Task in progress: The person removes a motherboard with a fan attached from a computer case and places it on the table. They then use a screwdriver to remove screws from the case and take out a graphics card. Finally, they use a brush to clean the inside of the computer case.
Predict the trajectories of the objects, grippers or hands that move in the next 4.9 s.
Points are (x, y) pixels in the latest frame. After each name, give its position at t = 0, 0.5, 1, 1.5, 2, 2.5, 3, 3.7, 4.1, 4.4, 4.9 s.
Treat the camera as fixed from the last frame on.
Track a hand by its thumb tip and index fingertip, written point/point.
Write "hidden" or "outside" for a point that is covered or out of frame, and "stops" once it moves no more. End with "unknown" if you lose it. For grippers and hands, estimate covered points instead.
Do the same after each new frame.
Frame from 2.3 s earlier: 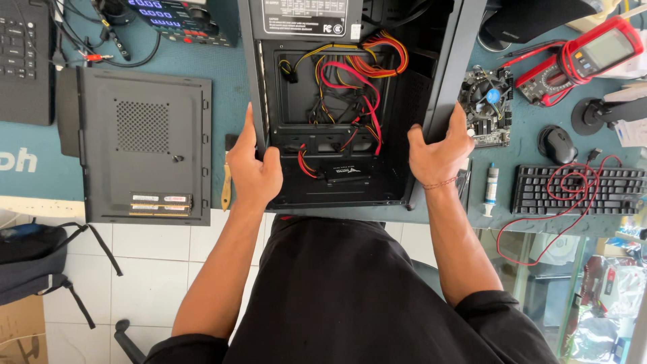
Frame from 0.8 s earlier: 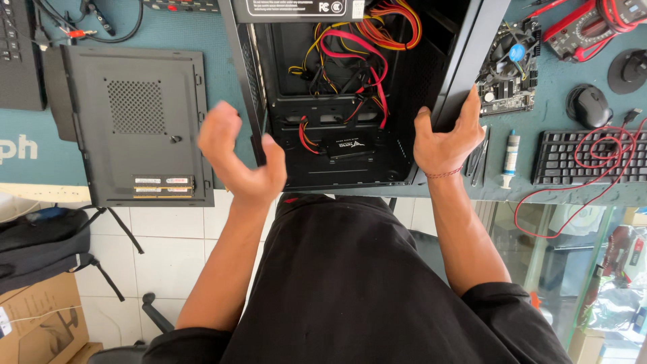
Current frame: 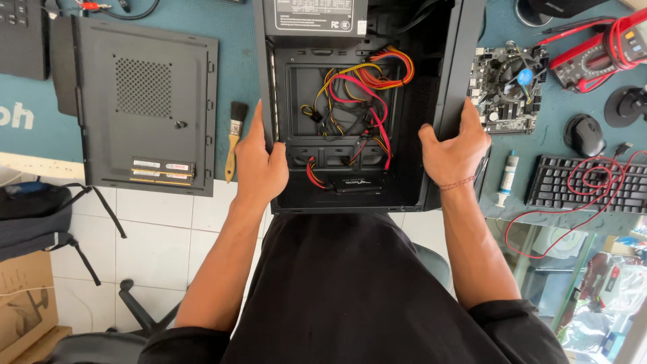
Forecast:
black SSD with white logo: (357, 184) (357, 184) (347, 182) (343, 184) (347, 164) (348, 162) (347, 162) (348, 178) (357, 169) stops
left hand: (271, 142)/(257, 102) (275, 134)/(257, 92) (334, 176)/(329, 178) (313, 189)/(313, 183) (326, 170)/(313, 168) (325, 164)/(318, 160) (326, 171)/(325, 165) (320, 189)/(318, 176) (325, 172)/(321, 170) stops
right hand: (431, 128)/(457, 102) (422, 124)/(446, 99) (346, 185)/(345, 175) (341, 200)/(347, 191) (357, 160)/(349, 148) (354, 168)/(349, 151) (354, 170)/(349, 158) (344, 185)/(347, 168) (350, 167)/(345, 154) stops

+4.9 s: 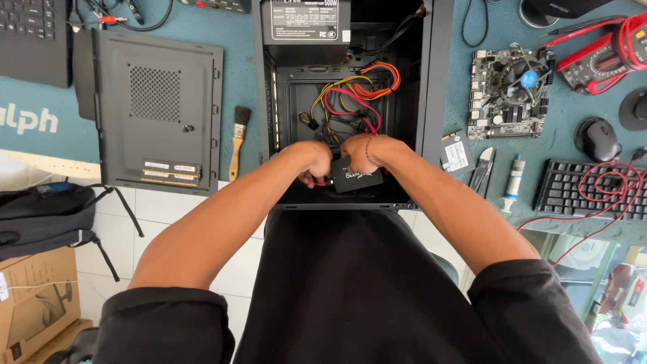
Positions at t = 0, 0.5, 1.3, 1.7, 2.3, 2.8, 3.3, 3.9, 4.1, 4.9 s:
black SSD with white logo: (356, 174) (360, 171) (353, 174) (355, 173) (355, 170) (345, 177) (341, 178) (342, 173) (343, 172) (342, 166)
right hand: (347, 171)/(348, 159) (353, 169)/(352, 159) (346, 176)/(341, 161) (346, 172)/(344, 161) (336, 176)/(363, 166) (343, 184)/(342, 174) (344, 178)/(346, 174) (346, 176)/(345, 174) (348, 177)/(347, 176) (352, 173)/(347, 174)

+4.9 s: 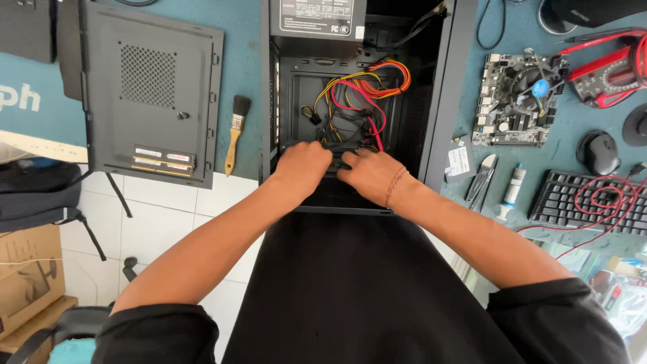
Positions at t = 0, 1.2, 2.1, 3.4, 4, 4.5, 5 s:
black SSD with white logo: (344, 166) (366, 172) (354, 176) (374, 162) (396, 145) (412, 157) (421, 165)
left hand: (313, 172)/(313, 169) (338, 176)/(336, 164) (326, 168)/(327, 157) (315, 169)/(315, 152) (376, 139)/(382, 131) (393, 149)/(398, 137) (405, 158)/(413, 144)
right hand: (354, 174)/(348, 174) (346, 171)/(357, 160) (336, 167)/(338, 161) (356, 155)/(354, 145) (409, 126)/(406, 119) (425, 147)/(430, 134) (393, 171)/(466, 160)

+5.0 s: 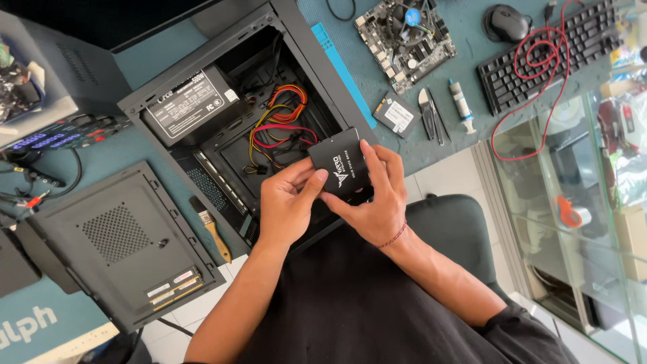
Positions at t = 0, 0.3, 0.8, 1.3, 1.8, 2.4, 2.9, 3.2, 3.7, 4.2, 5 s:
black SSD with white logo: (341, 166) (349, 177) (381, 146) (447, 91) (509, 28) (472, 36) (465, 42) stops
left hand: (324, 171)/(324, 153) (316, 166)/(346, 169) (334, 141)/(338, 118) (397, 116)/(403, 129) (507, 104)/(498, 102) (479, 115)/(478, 139) (393, 141)/(388, 145) (261, 224)/(274, 227) (199, 236)/(197, 231) (212, 303)/(207, 298) (198, 327)/(204, 320)
right hand: (324, 186)/(367, 140) (332, 204)/(370, 157) (373, 169)/(396, 130) (438, 120)/(467, 71) (494, 51)/(531, 16) (461, 59)/(479, 41) (472, 28)/(477, 41) (361, 99)/(372, 110) (341, 145)/(353, 156) (179, 292)/(178, 295) (209, 264)/(215, 261)

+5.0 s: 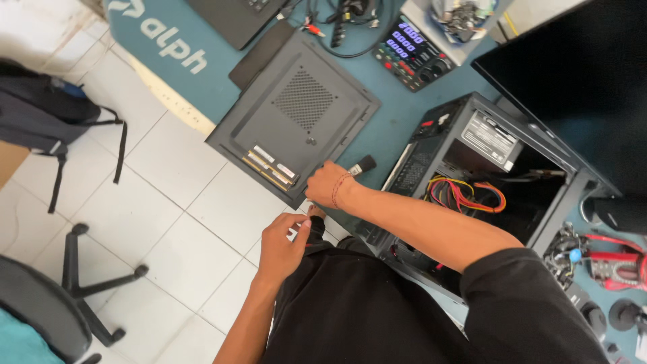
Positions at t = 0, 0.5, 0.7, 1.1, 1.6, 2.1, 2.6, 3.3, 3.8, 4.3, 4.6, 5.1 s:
black open computer case: (475, 200) (475, 200) (475, 200) (479, 206) (488, 209) (495, 210) (496, 205) (496, 207) (488, 206) (491, 203) (489, 202) (481, 202)
wooden-handled paintbrush: (347, 177) (538, 251) (566, 301) (532, 268) (560, 281) (435, 205) (433, 191) (454, 187) (436, 189) (430, 203) (470, 211) (420, 213)
left hand: (309, 221)/(310, 221) (413, 178)/(410, 167) (458, 149)/(441, 121) (483, 142)/(469, 109) (486, 162)/(512, 112) (481, 160)/(506, 109) (481, 158)/(504, 108) (481, 159)/(503, 108) (481, 160)/(486, 98) (482, 160)/(492, 106) (480, 160)/(492, 107) (474, 158)/(475, 95)
right hand: (322, 192)/(326, 196) (561, 241)/(557, 238) (593, 296)/(584, 287) (510, 266)/(536, 269) (564, 271)/(563, 275) (441, 207)/(442, 193) (437, 186)/(436, 174) (463, 178)/(455, 171) (440, 181)/(428, 176) (429, 196)/(419, 210) (483, 205)/(470, 200) (420, 208)/(413, 202)

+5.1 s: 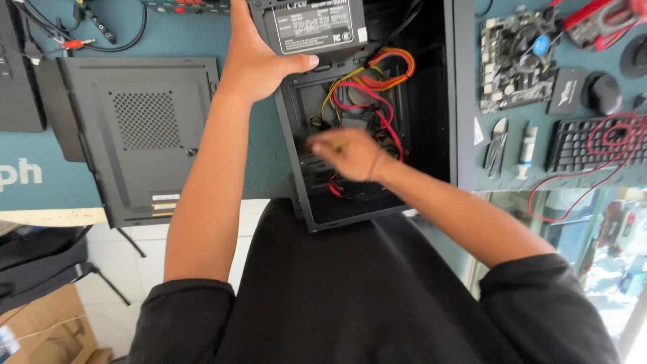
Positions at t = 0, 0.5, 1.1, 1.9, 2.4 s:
wooden-handled paintbrush: (326, 146) (331, 115) (327, 120) (339, 136) (334, 92)
right hand: (313, 148)/(307, 143) (329, 109)/(323, 125) (316, 120)/(314, 125) (329, 136)/(324, 133) (330, 85)/(332, 84)

